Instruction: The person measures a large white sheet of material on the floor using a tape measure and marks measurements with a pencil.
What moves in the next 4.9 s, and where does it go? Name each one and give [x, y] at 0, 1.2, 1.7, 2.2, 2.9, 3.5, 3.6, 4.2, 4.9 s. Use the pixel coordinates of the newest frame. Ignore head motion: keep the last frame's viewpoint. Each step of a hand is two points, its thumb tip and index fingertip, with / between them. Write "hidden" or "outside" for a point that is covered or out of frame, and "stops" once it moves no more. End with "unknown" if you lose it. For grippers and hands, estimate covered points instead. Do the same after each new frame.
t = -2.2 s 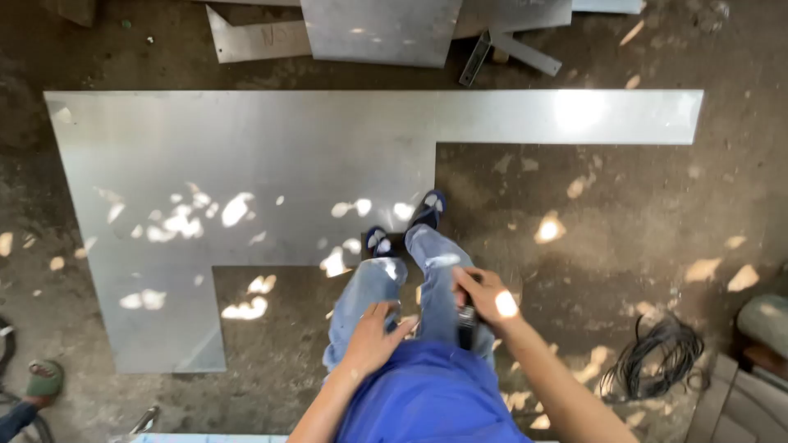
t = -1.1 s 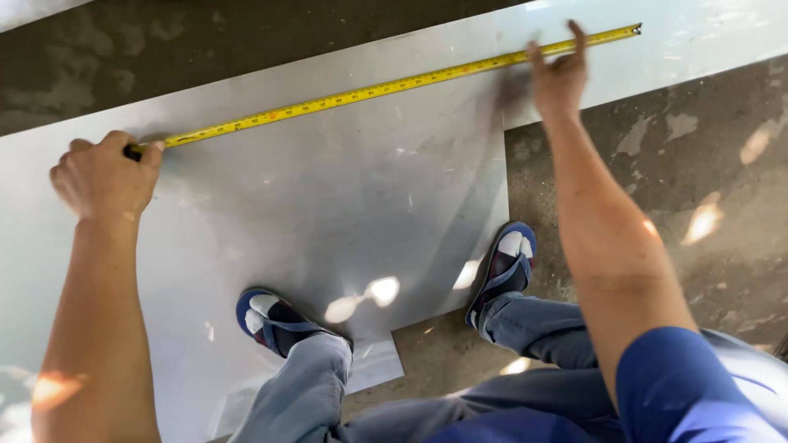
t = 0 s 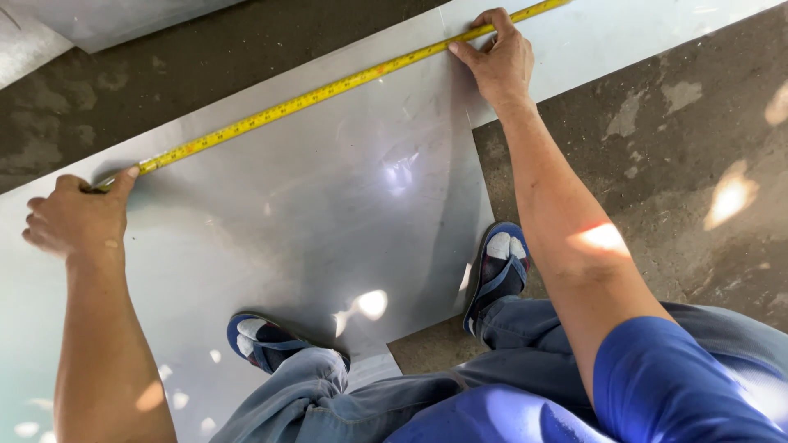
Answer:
yellow tape measure: [314, 96] [310, 96] [299, 101] [285, 118] [274, 122] [278, 119] [278, 118] [264, 123] [277, 114]
left hand: [139, 177]/[90, 200] [145, 173]/[94, 196] [142, 177]/[91, 200] [119, 201]/[57, 215] [98, 213]/[27, 222] [90, 216]/[16, 224] [94, 215]/[18, 222] [90, 215]/[28, 235] [94, 208]/[22, 217]
right hand: [451, 49]/[475, 31] [429, 54]/[456, 38] [426, 56]/[453, 39] [462, 59]/[478, 38] [487, 45]/[496, 28] [496, 43]/[505, 24] [494, 44]/[507, 21] [449, 49]/[475, 33] [474, 43]/[494, 26]

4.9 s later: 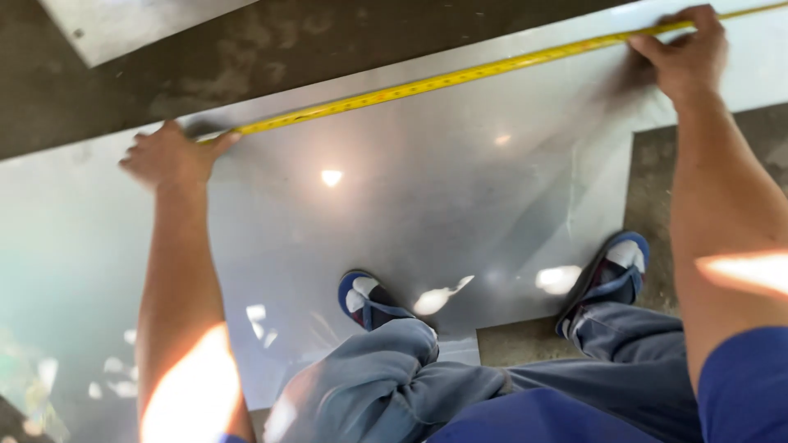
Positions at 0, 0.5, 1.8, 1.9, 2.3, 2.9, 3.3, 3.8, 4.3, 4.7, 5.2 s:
yellow tape measure: [431, 84] [437, 88] [354, 95] [352, 95] [345, 95] [339, 98] [345, 98] [348, 97] [339, 96] [340, 94] [357, 94]
thin dark marking pencil: hidden [693, 114] [287, 129] [286, 128] [284, 127] [285, 126] [298, 151] [289, 126] [286, 123] [289, 120] [324, 121]
left hand: [241, 144]/[176, 141] [249, 147]/[180, 137] [261, 129]/[198, 127] [262, 129]/[198, 128] [258, 128]/[193, 124] [253, 133]/[196, 126] [248, 128]/[195, 126] [251, 132]/[193, 128] [249, 129]/[187, 119] [250, 130]/[195, 127] [245, 130]/[193, 120]
right hand: [641, 45]/[669, 30] [659, 49]/[686, 25] [284, 129]/[274, 118] [284, 130]/[274, 119] [281, 129]/[274, 121] [283, 127]/[280, 123] [293, 152]/[294, 150] [285, 129]/[284, 124] [282, 127]/[282, 123] [286, 124]/[286, 121] [310, 124]/[314, 116]

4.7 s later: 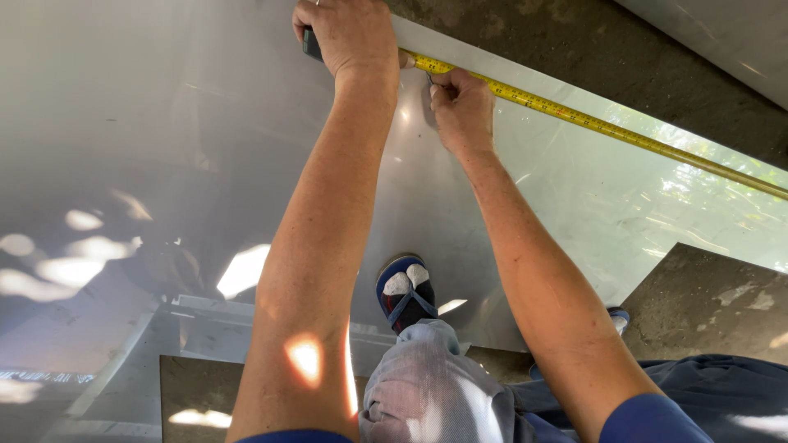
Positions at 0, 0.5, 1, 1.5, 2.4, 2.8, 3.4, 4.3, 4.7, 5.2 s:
yellow tape measure: [536, 102] [550, 112] [453, 67] [459, 69] [459, 72] [460, 72] [516, 95] [508, 93] [505, 91] [513, 95]
thin dark marking pencil: [441, 86] [479, 110] [506, 62] [525, 67] [525, 67] [525, 68] [429, 78] [424, 77] [424, 77] [405, 98]
left hand: [397, 72]/[347, 32] [392, 68]/[348, 22] [365, 52]/[310, 15] [368, 53]/[313, 10] [366, 54]/[305, 18] [363, 50]/[307, 15] [366, 58]/[299, 14] [365, 57]/[298, 11] [365, 59]/[295, 12] [364, 54]/[295, 5]
right hand: [435, 89]/[434, 85] [464, 105]/[469, 99] [473, 78]/[499, 80] [488, 86]/[513, 88] [484, 88]/[509, 90] [484, 88]/[510, 90] [431, 85]/[426, 65] [427, 87]/[419, 72] [426, 83]/[423, 76] [413, 104]/[410, 99]

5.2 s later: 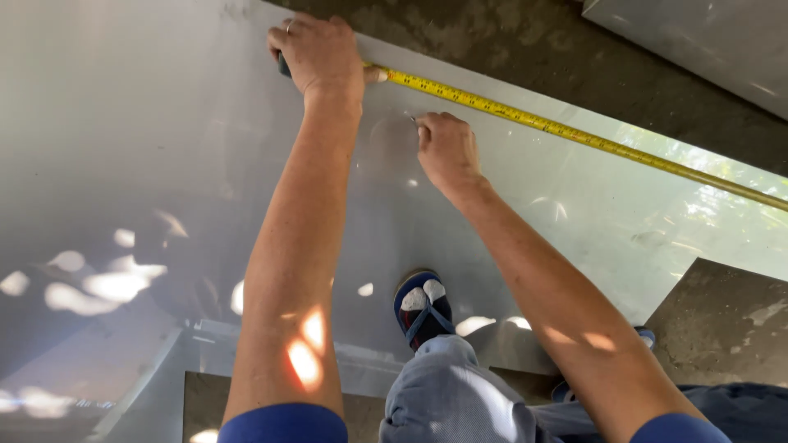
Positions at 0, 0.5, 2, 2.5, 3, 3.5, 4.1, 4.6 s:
yellow tape measure: [517, 116] [515, 111] [445, 90] [445, 90] [516, 114] stops
thin dark marking pencil: [417, 122] [432, 100] [499, 87] [498, 87] [427, 100] [424, 99] [424, 102] [423, 113]
right hand: [425, 127]/[421, 123] [434, 108]/[433, 101] [463, 98]/[483, 99] [460, 97]/[480, 99] [434, 110]/[430, 91] [427, 104]/[422, 90] [424, 108]/[423, 98] [423, 119]/[418, 108]

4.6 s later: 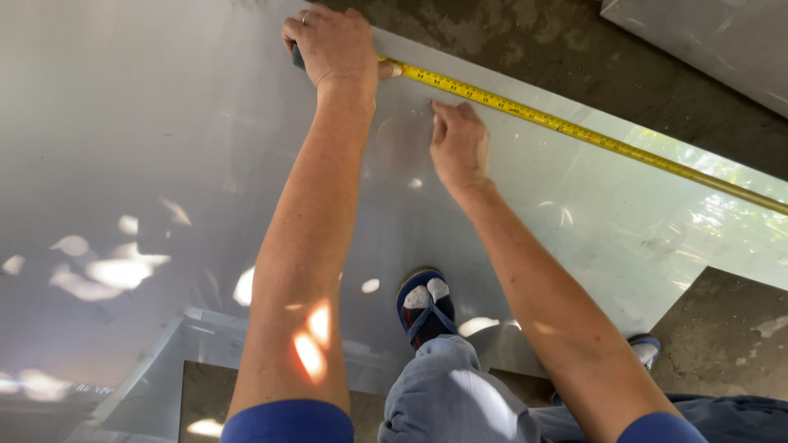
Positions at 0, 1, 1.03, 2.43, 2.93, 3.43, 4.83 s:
yellow tape measure: [523, 112] [520, 109] [520, 110] hidden [594, 332] hidden [606, 362]
thin dark marking pencil: [435, 111] [434, 94] [434, 94] [717, 291] [686, 351] hidden [657, 365]
right hand: [434, 117]/[430, 106] [439, 103]/[437, 98] [439, 103]/[437, 98] [689, 302]/[709, 279] [669, 364]/[674, 337] [703, 362]/[717, 358] [646, 370]/[660, 366]

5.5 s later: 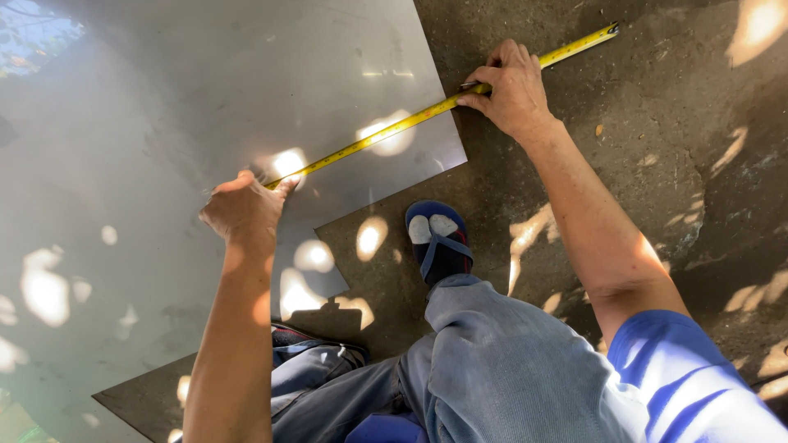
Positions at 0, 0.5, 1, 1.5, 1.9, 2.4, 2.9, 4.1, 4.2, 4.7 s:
yellow tape measure: [412, 121] [440, 109] [442, 110] [443, 114] [446, 113] [444, 115] [444, 115] [459, 109] [459, 109] [458, 118]
thin dark marking pencil: [473, 87] [477, 86] [474, 88] [476, 90] [476, 92] [475, 92] [476, 92] [448, 130] [449, 129] [448, 163]
left hand: [300, 184]/[254, 200] [348, 159]/[301, 180] [354, 163]/[303, 179] [360, 165]/[305, 186] stops
right hand: [464, 102]/[472, 83] [466, 103]/[475, 83] [467, 104]/[477, 86] [467, 109]/[476, 88] [464, 111]/[474, 91] [463, 112]/[473, 92] [464, 107]/[473, 88] [453, 143]/[452, 127] [453, 142]/[451, 128] [454, 162]/[453, 153]

